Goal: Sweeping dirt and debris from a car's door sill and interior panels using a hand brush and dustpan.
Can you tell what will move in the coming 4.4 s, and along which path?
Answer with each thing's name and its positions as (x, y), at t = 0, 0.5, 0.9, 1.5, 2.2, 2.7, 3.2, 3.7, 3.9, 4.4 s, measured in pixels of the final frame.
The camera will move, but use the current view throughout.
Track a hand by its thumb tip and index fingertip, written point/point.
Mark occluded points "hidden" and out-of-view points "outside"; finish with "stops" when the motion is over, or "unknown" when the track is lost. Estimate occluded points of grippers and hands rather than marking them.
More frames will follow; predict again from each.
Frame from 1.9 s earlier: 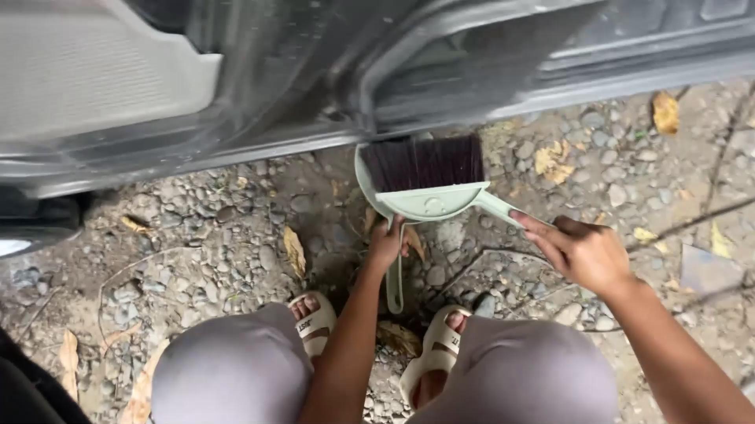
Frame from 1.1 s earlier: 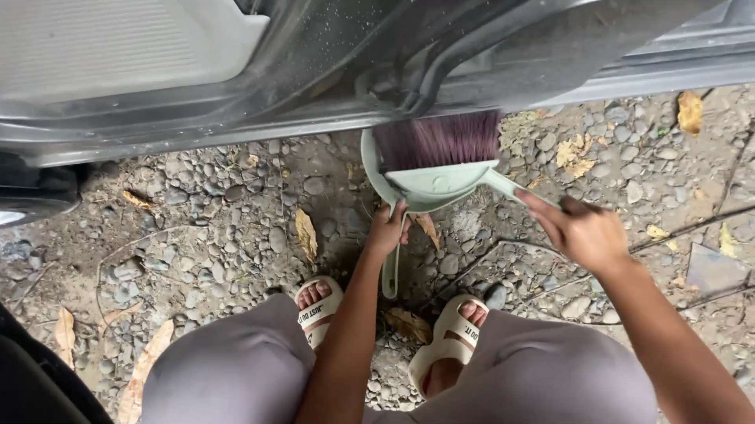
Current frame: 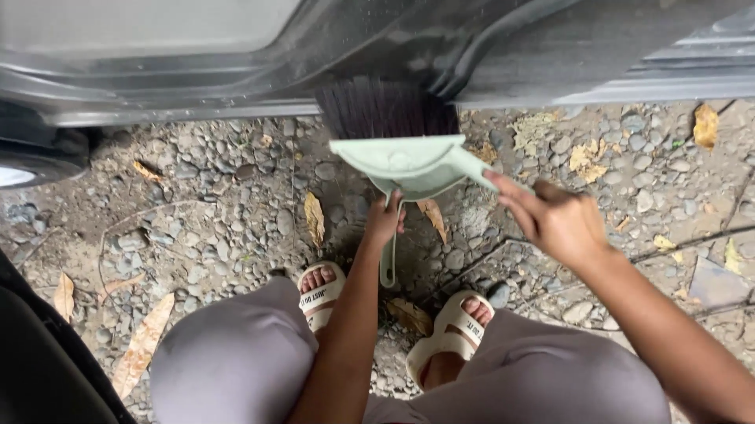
mint green hand brush with dark bristles: (400, 150) (413, 153) (398, 166) (407, 155) (425, 174) (433, 161) (445, 159) (444, 180) (437, 157) (390, 152)
mint green dustpan: (413, 187) (405, 186) (408, 195) (419, 186) (402, 191) (412, 182) (420, 184) (402, 188) (423, 180) (426, 174)
crumpled black cloth: hidden hidden hidden hidden (394, 119) (398, 145) (402, 171) (387, 126) (398, 166) (404, 171)
left hand: (396, 192)/(405, 201) (393, 192)/(401, 202) (392, 191)/(403, 197) (401, 190)/(411, 201) (401, 191)/(410, 200) (407, 189)/(416, 200) (411, 195)/(420, 206) (407, 197)/(416, 206) (406, 193)/(415, 202) (403, 188)/(410, 200)
right hand: (504, 198)/(493, 174) (525, 204)/(514, 172) (513, 214)/(495, 191) (520, 212)/(508, 185) (509, 220)/(499, 203) (528, 217)/(519, 188) (546, 222)/(542, 190) (545, 230)/(538, 198) (535, 213)/(531, 178) (502, 204)/(491, 164)

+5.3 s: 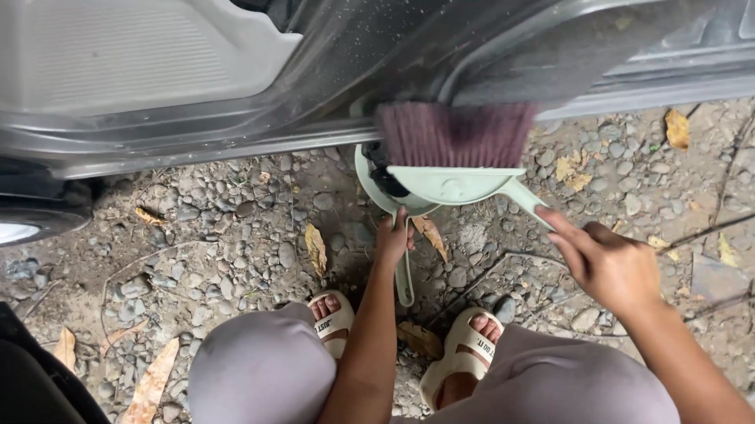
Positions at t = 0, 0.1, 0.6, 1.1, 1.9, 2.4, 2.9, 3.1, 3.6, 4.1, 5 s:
mint green hand brush with dark bristles: (455, 178) (439, 194) (457, 23) (404, 194) (504, 156) (585, 120) (473, 199) (462, 169) (397, 203) (406, 188) (444, 203)
mint green dustpan: (395, 200) (371, 182) (431, 178) (402, 274) (428, 191) (439, 181) (401, 271) (400, 194) (392, 275) (390, 275) (453, 142)
crumpled black cloth: (381, 172) (384, 171) (401, 165) (404, 164) (410, 163) (416, 162) (394, 163) (385, 164) hidden hidden (419, 143)
left hand: (404, 208)/(413, 221) (402, 212)/(407, 222) (409, 209)/(417, 222) (403, 208)/(408, 207) (412, 204)/(420, 214) (416, 204)/(422, 219) (407, 206)/(414, 213) (407, 203)/(414, 221) (397, 208)/(404, 215) (393, 213)/(399, 212) (411, 223)/(416, 213)
right hand: (553, 242)/(547, 208) (545, 251)/(534, 214) (629, 168)/(637, 118) (547, 274)/(531, 227) (592, 228)/(588, 206) (657, 228)/(667, 204) (596, 254)/(593, 232) (563, 212)/(556, 192) (506, 234)/(491, 209) (509, 229)/(495, 207) (541, 247)/(529, 220)

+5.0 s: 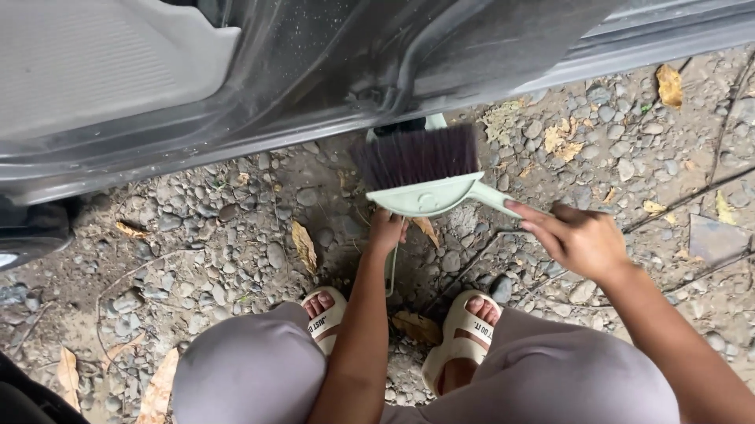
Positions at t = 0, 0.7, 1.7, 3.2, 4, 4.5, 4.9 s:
mint green hand brush with dark bristles: (426, 191) (455, 173) (426, 173) (519, 146) (558, 154) (512, 177) (523, 139)
mint green dustpan: (434, 122) (388, 172) (418, 195) (447, 173) (447, 167) (445, 177) (459, 170)
crumpled black cloth: (399, 127) hidden (409, 121) (422, 144) (420, 145) (425, 145) (434, 143)
left hand: (399, 211)/(403, 200) (408, 194)/(415, 209) (405, 197)/(412, 210) (418, 196)/(422, 215) (418, 199)/(421, 217) (422, 201)/(428, 210) (430, 200)/(432, 218)
right hand: (528, 229)/(514, 202) (555, 215)/(543, 190) (518, 222)/(507, 209) (606, 220)/(599, 191) (622, 245)/(623, 217) (586, 250)/(585, 223) (581, 206)/(581, 187)

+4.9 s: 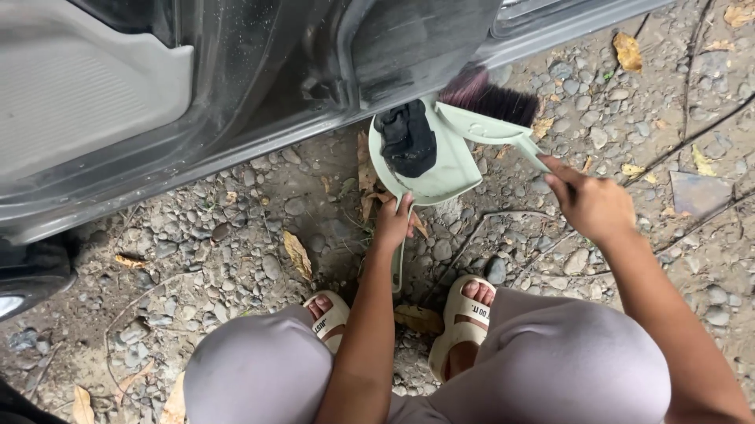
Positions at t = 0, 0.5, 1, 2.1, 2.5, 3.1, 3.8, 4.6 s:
mint green hand brush with dark bristles: (485, 121) (504, 121) (513, 119) (508, 118) (511, 110) (528, 104) (535, 104) (576, 107)
mint green dustpan: (433, 161) (438, 160) (438, 160) (449, 161) (453, 159) (460, 160) (457, 160) (473, 153)
crumpled black cloth: (406, 139) (410, 140) (412, 144) (424, 144) (427, 142) (434, 141) (430, 143) (446, 137)
left hand: (409, 193)/(414, 211) (411, 195)/(420, 208) (412, 197)/(414, 217) (423, 198)/(427, 210) (425, 194)/(431, 208) (430, 194)/(432, 210) (426, 195)/(430, 205) (441, 189)/(444, 201)
right hand: (548, 177)/(547, 159) (566, 189)/(570, 178) (586, 199)/(586, 171) (584, 197)/(581, 173) (572, 186)/(568, 169) (600, 200)/(598, 171) (603, 198)/(601, 170) (649, 195)/(642, 169)

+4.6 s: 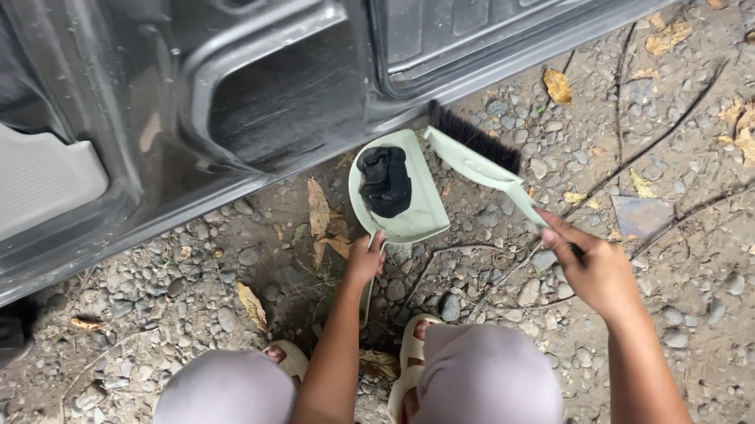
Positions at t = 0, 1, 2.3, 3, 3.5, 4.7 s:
mint green hand brush with dark bristles: (474, 158) (535, 94) (462, 56) (497, 32) (471, 57) (497, 47)
mint green dustpan: (410, 194) (442, 164) (428, 174) (432, 173) (438, 165) (463, 160)
crumpled black cloth: (383, 181) (418, 147) (407, 155) (410, 155) (414, 150) (434, 146)
left hand: (382, 232)/(389, 242) (414, 195)/(419, 207) (400, 200)/(407, 215) (404, 200)/(410, 218) (418, 200)/(423, 211) (444, 193)/(454, 211)
right hand: (546, 239)/(542, 212) (624, 191)/(620, 162) (593, 105)/(571, 91) (603, 105)/(595, 88) (600, 124)/(581, 102) (588, 84)/(578, 72)

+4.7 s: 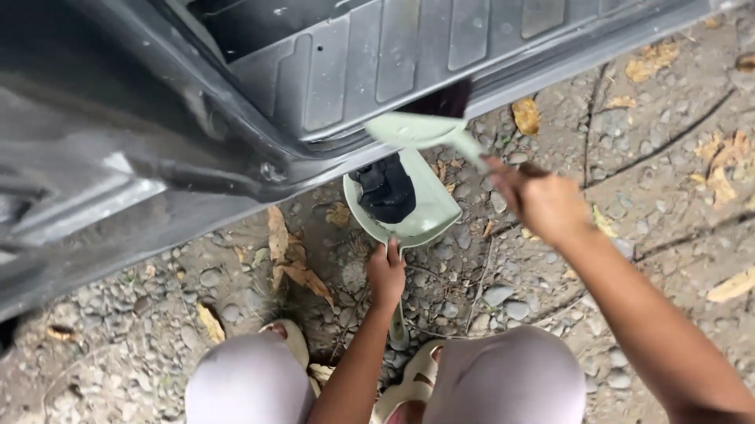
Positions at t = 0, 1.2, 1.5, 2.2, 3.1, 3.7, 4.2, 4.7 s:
mint green hand brush with dark bristles: (421, 125) (413, 141) (403, 122) (419, 132) (455, 156) (414, 146) (377, 128) (400, 168)
mint green dustpan: (413, 205) (422, 208) (409, 196) (409, 198) (408, 202) (403, 195) (404, 189) (385, 208)
crumpled black cloth: (385, 190) (395, 200) (382, 190) (379, 191) (382, 192) (376, 189) (378, 183) (362, 198)
left hand: (392, 239)/(402, 256) (404, 242)/(415, 250) (397, 231)/(408, 242) (396, 240)/(405, 240) (397, 230)/(410, 234) (394, 224)/(407, 232) (394, 222)/(407, 239) (383, 223)/(395, 240)
right hand: (506, 174)/(502, 155) (526, 181)/(510, 145) (491, 148)/(477, 128) (513, 185)/(510, 187) (570, 196)/(553, 181) (529, 179)/(511, 160) (446, 153)/(474, 181) (528, 192)/(507, 165)

